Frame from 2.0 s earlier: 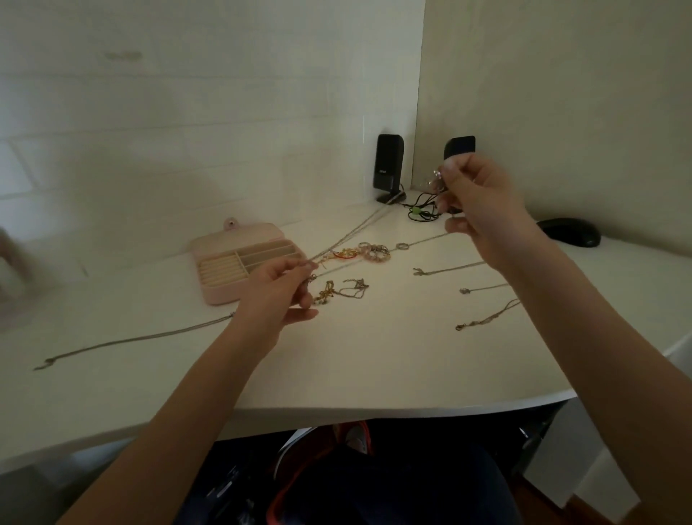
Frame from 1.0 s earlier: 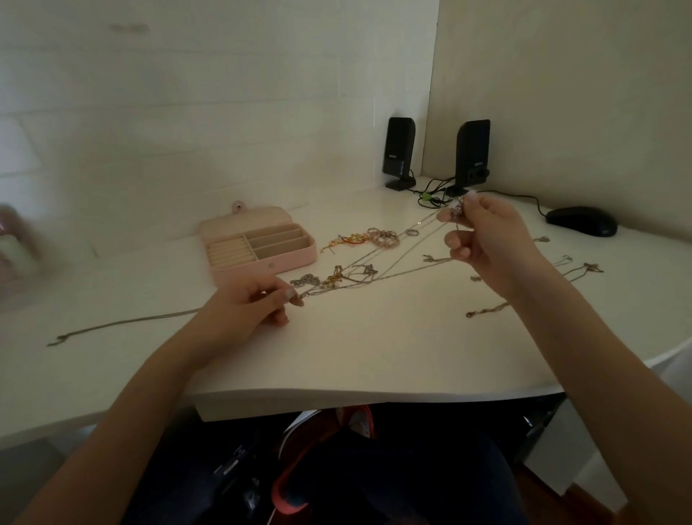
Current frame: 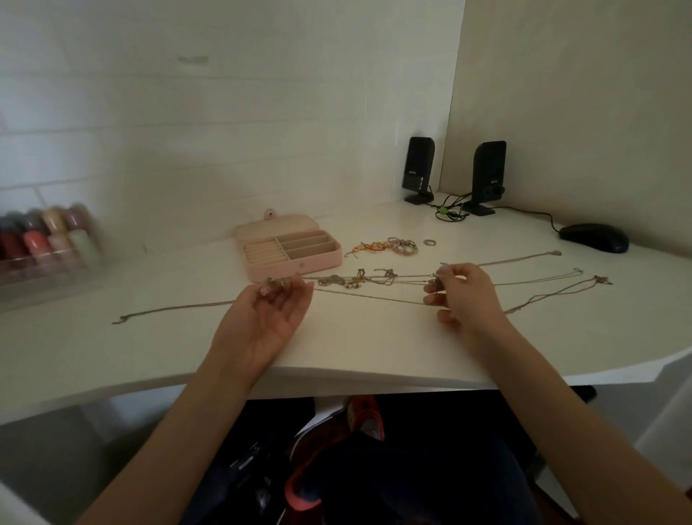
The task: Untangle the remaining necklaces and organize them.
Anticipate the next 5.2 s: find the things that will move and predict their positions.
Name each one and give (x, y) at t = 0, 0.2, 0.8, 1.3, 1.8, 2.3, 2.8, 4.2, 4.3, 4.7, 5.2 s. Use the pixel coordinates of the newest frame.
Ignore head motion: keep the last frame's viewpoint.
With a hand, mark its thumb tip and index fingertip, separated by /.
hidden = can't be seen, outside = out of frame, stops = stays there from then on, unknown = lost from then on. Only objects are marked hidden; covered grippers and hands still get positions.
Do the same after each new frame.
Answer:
multi-strand silver necklace: (373, 287) (372, 298) (385, 317) (380, 324) stops
gold necklace with pearls: (356, 279) (356, 279) (356, 279) (356, 279) (365, 255) (374, 229) (352, 224) (397, 238) (395, 253) (380, 291) (371, 311)
left hand: (280, 285)/(267, 293) (289, 268)/(289, 284) (317, 312)/(318, 310) (308, 288)/(311, 286) (335, 264)/(353, 255) (351, 239)/(357, 248) (324, 220)/(324, 227) (357, 254)/(355, 253) (351, 266)/(348, 264) (334, 293)/(334, 290) (332, 288)/(336, 283)
right hand: (442, 267)/(437, 269) (454, 263)/(447, 265) (461, 284)/(464, 291) (456, 277)/(456, 276) (353, 275)/(349, 276) (396, 224)/(398, 218) (387, 225)/(387, 226) (437, 226)/(434, 212) (442, 240)/(435, 229) (431, 281)/(420, 275) (413, 266)/(397, 260)

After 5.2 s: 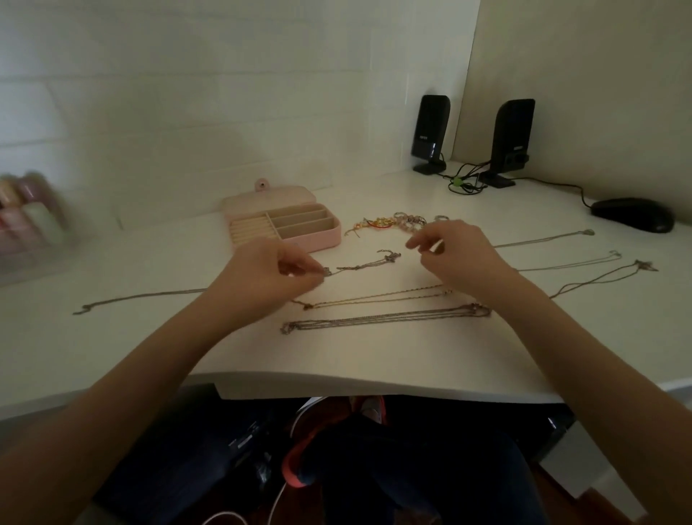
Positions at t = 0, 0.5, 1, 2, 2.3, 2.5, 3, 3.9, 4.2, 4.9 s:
silver necklace with rectangular pendant: (371, 263) (373, 260) (379, 226) (417, 214) (407, 191) (411, 196) (405, 189) (194, 294) (177, 311) (152, 316)
left hand: (327, 276)/(332, 270) (385, 238)/(387, 223) (377, 220)/(382, 225) (373, 239)/(360, 246) (354, 205)/(364, 209) (354, 198)/(366, 202) (340, 179)/(345, 162) (78, 329)/(86, 322) (55, 334)/(63, 331) (342, 254)/(336, 240)
right hand: (423, 249)/(404, 241) (390, 245)/(389, 245) (404, 217)/(387, 206) (478, 180)/(472, 159) (484, 184)/(475, 172) (484, 193)/(478, 184) (474, 202)/(473, 189) (300, 259)/(298, 257) (272, 280)/(270, 284) (360, 251)/(352, 252)

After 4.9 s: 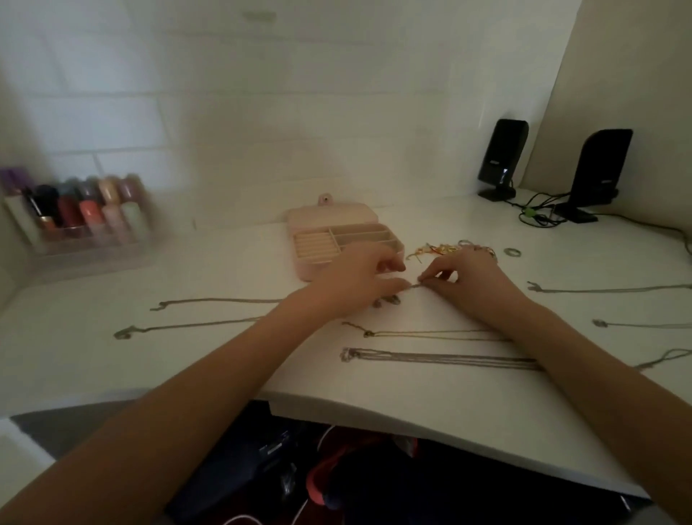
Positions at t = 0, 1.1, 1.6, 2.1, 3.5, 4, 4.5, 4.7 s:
plain thin silver chain: (402, 291) (450, 287) (421, 272) (449, 241) (454, 293) stops
pink beaded bracelet: (482, 251) (482, 251) (482, 251) (482, 251) (482, 251) (473, 252) (497, 221) (509, 225)
left hand: (408, 281)/(402, 265) (418, 245)/(426, 254) (392, 216)/(408, 220) (392, 215)/(396, 228) (396, 304)/(399, 290) (439, 246)/(448, 238) (462, 250)/(454, 242) (463, 256)/(449, 242)
right hand: (424, 278)/(416, 278) (466, 229)/(459, 222) (431, 254)/(420, 261) (501, 206)/(481, 217) (513, 289)/(524, 284) (482, 248)/(479, 253) (518, 202)/(503, 203) (518, 203)/(506, 206)

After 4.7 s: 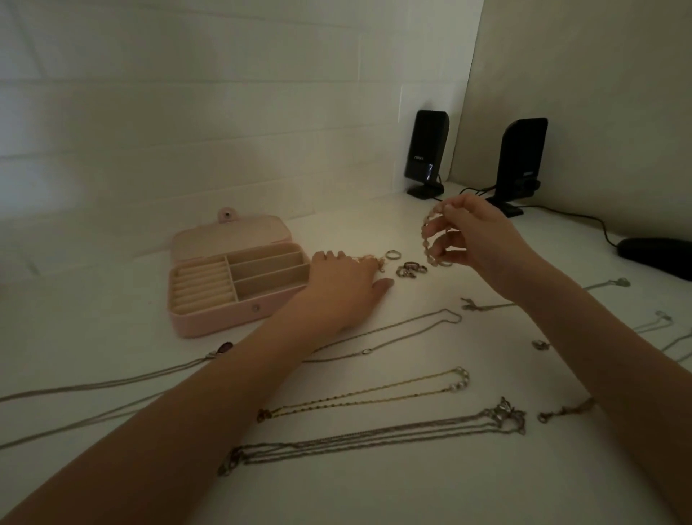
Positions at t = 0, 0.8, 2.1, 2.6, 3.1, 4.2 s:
pink beaded bracelet: (436, 236) (393, 301) stops
dark open ring: hidden hidden (419, 266) (419, 255) (427, 254) (427, 254)
left hand: (390, 275)/(374, 256) (334, 253)/(348, 231) (428, 295)/(423, 279) (426, 294)/(419, 270) (402, 250)/(405, 263) (357, 269)/(361, 269)
right hand: (442, 210)/(430, 214) (441, 258)/(407, 251) (462, 257)/(424, 255) (459, 268)/(414, 248) (457, 268)/(427, 256) (399, 254)/(375, 245)

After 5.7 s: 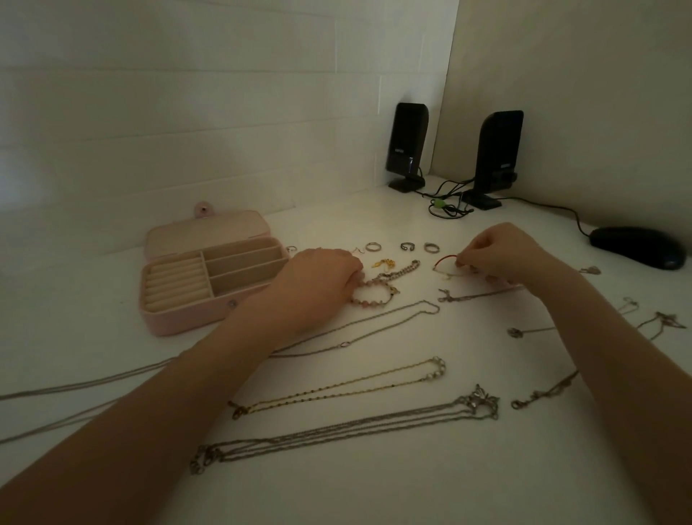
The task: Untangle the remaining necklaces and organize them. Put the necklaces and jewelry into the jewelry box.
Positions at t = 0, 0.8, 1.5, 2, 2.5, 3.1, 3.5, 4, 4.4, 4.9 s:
necklace with dark teardrop pendant: (86, 382) (86, 382) (86, 382) (86, 382) (86, 382) (86, 382) (86, 382) (86, 382) (24, 398) (213, 231)
pink jewelry box: (212, 273) (212, 273) (212, 273) (212, 273) (221, 271) (222, 282) (230, 279) (210, 290) stops
silver band ring: (431, 248) (431, 248) (431, 248) (418, 249) stops
rose gold dangling earring: (292, 250) (322, 261) stops
left hand: (359, 264)/(356, 272) (298, 251)/(326, 236) (315, 247)/(330, 245) (307, 243)/(316, 247) (188, 250)/(148, 229) (190, 272)/(178, 257) (185, 261)/(180, 257) (112, 266)/(123, 263) (164, 273)/(145, 232) (175, 275)/(205, 291)
right hand: (455, 257)/(458, 262) (425, 254)/(388, 225) (448, 251)/(419, 226) (440, 249)/(408, 238) (413, 248)/(381, 239) (384, 268)/(380, 262) (372, 307)/(372, 301) (184, 345)/(165, 338) (171, 281)/(179, 277) (316, 138)/(305, 142)

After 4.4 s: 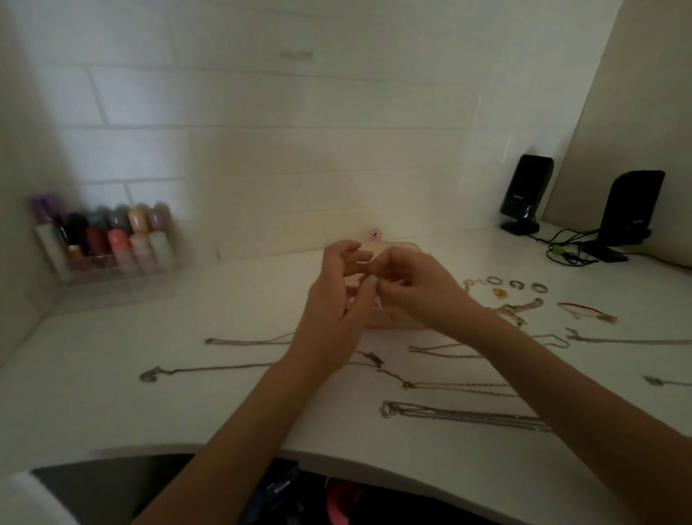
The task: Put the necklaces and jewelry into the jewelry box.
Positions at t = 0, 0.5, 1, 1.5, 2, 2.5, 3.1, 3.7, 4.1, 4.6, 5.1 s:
silver necklace with rectangular pendant: (254, 366) (254, 366) (254, 366) (254, 366) (254, 366) (254, 366) (294, 350) (426, 236) (422, 264) (401, 252) (422, 247)
necklace with dark teardrop pendant: (287, 338) (412, 249) (431, 252) (417, 252) (417, 302) hidden hidden hidden hidden hidden hidden
left hand: (373, 273)/(366, 244) (369, 276)/(388, 291) (398, 281)/(410, 283) (409, 268)/(404, 250) (394, 293)/(396, 290) (374, 252)/(376, 257) (379, 254)/(384, 260) (383, 260)/(399, 258) (381, 276)/(388, 269) (375, 272)/(382, 267) (405, 281)/(410, 275)
right hand: (366, 280)/(368, 278) (483, 188)/(475, 191) (450, 192)/(450, 192) (433, 229)/(430, 227) (432, 302)/(433, 292) (362, 359)/(369, 340) (367, 331)/(365, 328) (476, 213)/(473, 216) (468, 211)/(466, 217) (441, 233)/(439, 235) (450, 213)/(453, 214)

